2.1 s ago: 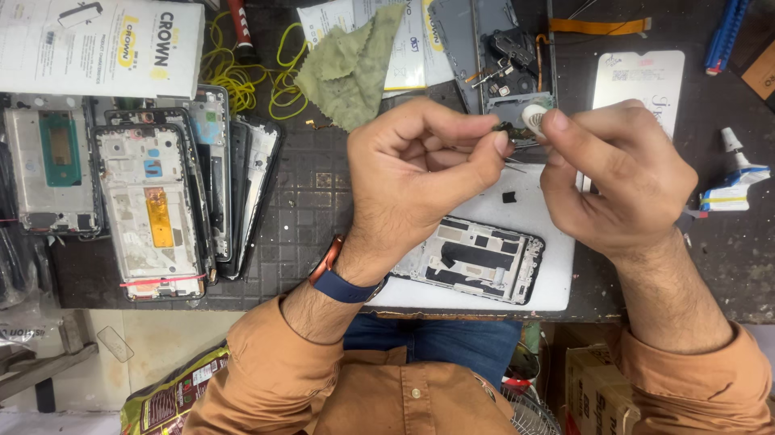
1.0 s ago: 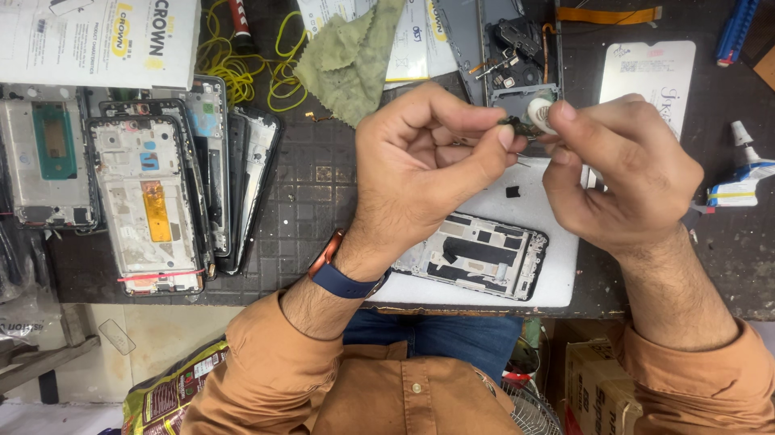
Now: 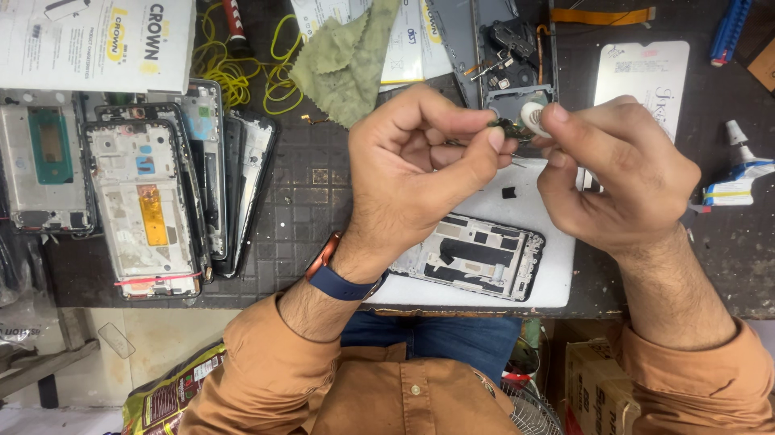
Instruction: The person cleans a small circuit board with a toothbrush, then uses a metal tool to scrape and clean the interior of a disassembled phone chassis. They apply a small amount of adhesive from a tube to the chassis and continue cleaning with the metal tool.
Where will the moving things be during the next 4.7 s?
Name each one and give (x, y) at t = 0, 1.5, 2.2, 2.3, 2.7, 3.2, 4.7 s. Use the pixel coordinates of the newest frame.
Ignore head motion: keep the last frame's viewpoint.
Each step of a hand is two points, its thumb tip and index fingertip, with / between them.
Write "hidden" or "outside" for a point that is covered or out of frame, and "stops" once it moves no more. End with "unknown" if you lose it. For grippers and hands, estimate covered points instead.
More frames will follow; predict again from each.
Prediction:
small green circuit board: (509, 128) (493, 120) (514, 130) (517, 139) (531, 128) (534, 130) (492, 103)
white and orange toothbrush: (535, 118) (529, 124) (571, 144) (576, 142) (588, 128) (580, 128) (675, 76)
left hand: (492, 139)/(480, 135) (476, 127)/(465, 120) (495, 127)/(516, 121) (492, 125)/(516, 117) (508, 133)/(530, 113) (507, 133)/(529, 114) (466, 105)/(481, 71)
right hand: (562, 130)/(552, 105) (565, 140)/(549, 119) (586, 137)/(599, 109) (585, 135)/(601, 108) (595, 126)/(621, 98) (584, 126)/(609, 99) (682, 94)/(692, 64)

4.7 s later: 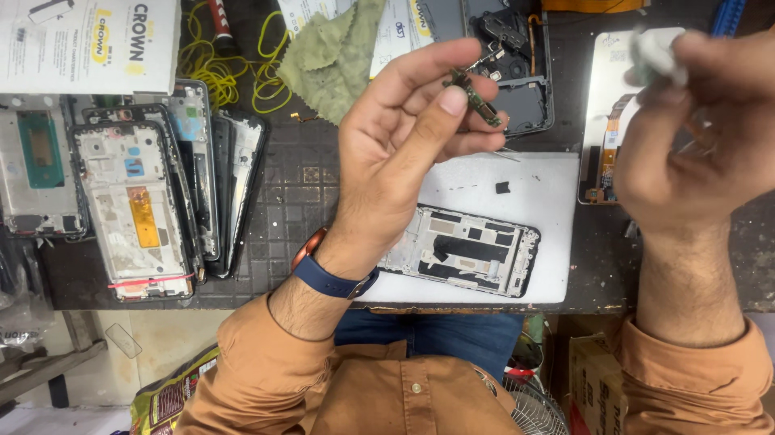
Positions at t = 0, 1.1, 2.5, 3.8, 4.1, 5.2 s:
small green circuit board: (476, 98) (464, 94) (492, 97) (488, 156) (480, 153) (449, 142)
small black rubber cap: (503, 187) (503, 187) hidden (537, 138) (536, 128) (513, 136)
left hand: (450, 101)/(464, 65) (440, 97)/(446, 77) (456, 102)/(479, 68) (489, 126)/(519, 118) (477, 122)/(505, 125) (514, 142)/(505, 137)
right hand: (672, 81)/(679, 50) (521, 173)/(511, 158) (521, 174)/(526, 160) (549, 137)/(561, 117) (546, 138)/(561, 108) (537, 144)/(567, 101)

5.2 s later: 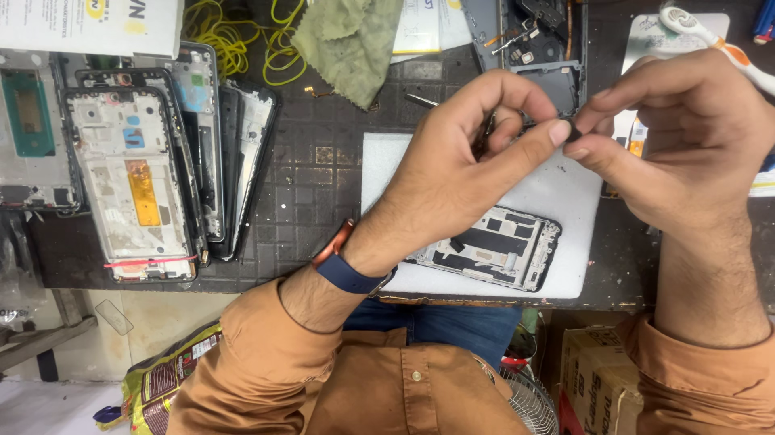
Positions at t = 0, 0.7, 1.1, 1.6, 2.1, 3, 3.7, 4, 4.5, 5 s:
small green circuit board: (486, 130) (495, 140) (490, 139) (495, 141) (489, 140) (488, 139) (537, 112) (554, 104) (557, 111) (561, 111)
small black rubber cap: (572, 133) (587, 122) (590, 121) (584, 130) (575, 127) (573, 137) (584, 110) (572, 115) stops
left hand: (561, 137)/(548, 130) (578, 145)/(571, 118) (560, 135)/(569, 118) (566, 137)/(571, 123) (556, 135)/(560, 119) (557, 139)/(561, 132) (520, 113)/(515, 33) (530, 112)/(513, 33) (536, 122)/(520, 45) (538, 126)/(527, 56)
right hand: (577, 139)/(620, 95) (594, 130)/(642, 98) (602, 129)/(636, 97) (599, 121)/(610, 107) (589, 129)/(600, 106) (566, 152)/(596, 131) (587, 110)/(611, 98) (578, 108)/(591, 103) (572, 119)/(592, 111) (574, 131)/(610, 97)

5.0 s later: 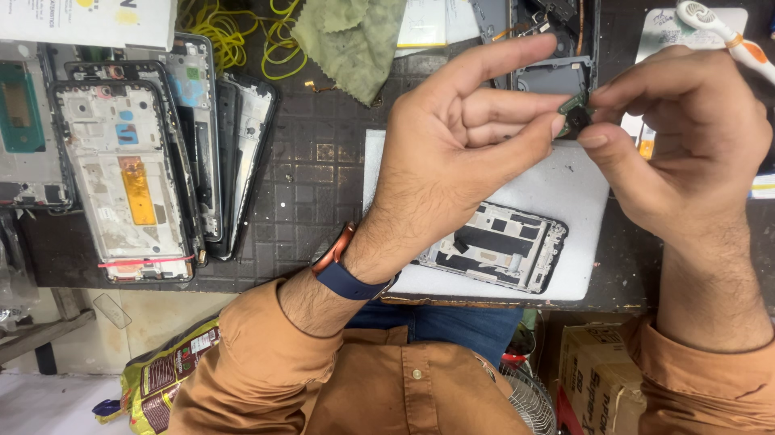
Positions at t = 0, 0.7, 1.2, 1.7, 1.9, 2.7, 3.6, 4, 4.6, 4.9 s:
small green circuit board: (573, 111) (573, 118) (573, 126) (569, 156) (589, 131) (581, 123) (568, 135) (564, 130) (589, 129) (595, 128)
small black rubber cap: (579, 120) (579, 121) (581, 125) (587, 142) (597, 130) (592, 123) (587, 143) (584, 152) (611, 124) (609, 134)
left hand: (549, 129)/(538, 53) (557, 130)/(553, 108) (557, 140)/(540, 102) (555, 143)/(552, 110) (553, 122)/(565, 111) (566, 125)/(551, 132) (578, 154)/(563, 154) (574, 147)/(557, 146) (574, 152)/(567, 129) (571, 151)/(566, 131)
right hand: (585, 131)/(626, 96) (584, 119)/(612, 88) (617, 110)/(612, 92) (571, 143)/(596, 119) (571, 136)/(605, 110) (590, 142)/(612, 100) (581, 151)/(610, 130) (576, 166)/(609, 120) (595, 138)/(634, 101) (611, 132)/(648, 97)

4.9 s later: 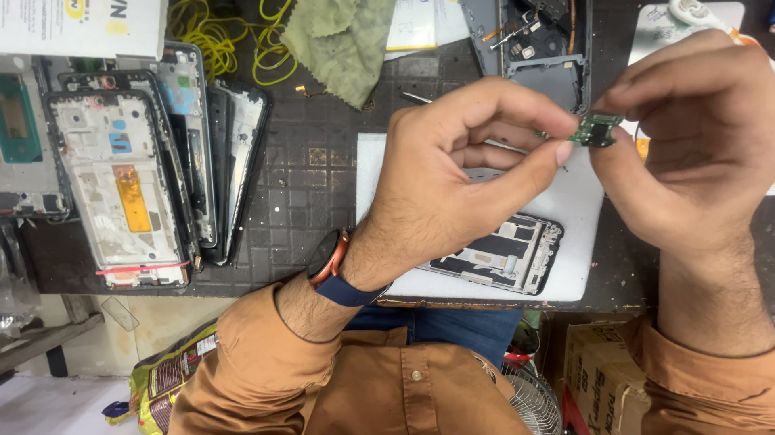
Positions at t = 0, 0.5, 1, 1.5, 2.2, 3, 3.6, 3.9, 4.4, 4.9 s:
small green circuit board: (586, 129) (587, 130) (588, 139) (562, 141) (558, 141) (548, 150) (541, 158) (560, 153) (559, 138) (561, 144)
small black rubber cap: (601, 135) (598, 131) (592, 140) (582, 141) (571, 143) (564, 150) (560, 158) (562, 156) (563, 141) (575, 145)
left hand: (561, 154)/(556, 134) (563, 153)/(562, 135) (563, 159)/(574, 139) (568, 157)/(555, 135) (559, 152)/(545, 139) (553, 163)/(545, 140) (554, 167)/(541, 155) (555, 166)/(544, 157) (546, 146)/(546, 133) (543, 133)/(562, 125)
right hand: (604, 133)/(640, 96) (603, 129)/(628, 108) (611, 124)/(621, 120) (600, 124)/(606, 125) (581, 134)/(594, 122) (585, 134)/(593, 130) (572, 141)/(589, 133) (579, 141)/(601, 122) (585, 145)/(613, 114) (571, 148)/(608, 120)

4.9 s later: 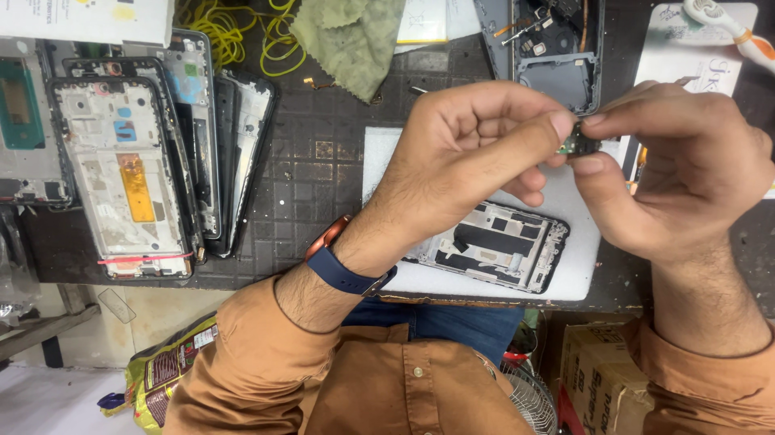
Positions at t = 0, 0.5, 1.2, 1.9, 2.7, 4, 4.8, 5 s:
small green circuit board: (572, 143) (566, 155) (593, 163) (606, 139) (589, 134) (562, 114) (512, 27) hidden
small black rubber cap: (586, 144) (595, 150) (608, 160) (610, 137) (596, 139) (590, 112) hidden hidden
left hand: (555, 131)/(573, 123) (555, 129)/(567, 140) (570, 150)/(571, 154) (583, 156)/(579, 145) (566, 138)/(573, 128) (565, 135)/(562, 110) (471, 60)/(463, 45) (467, 50)/(458, 38)
right hand: (580, 147)/(619, 119) (572, 134)/(576, 136) (596, 182)/(646, 131) (600, 139)/(624, 120) (629, 127)/(643, 98) (604, 122)/(612, 125) (463, 264)/(448, 248) (465, 263)/(466, 247)

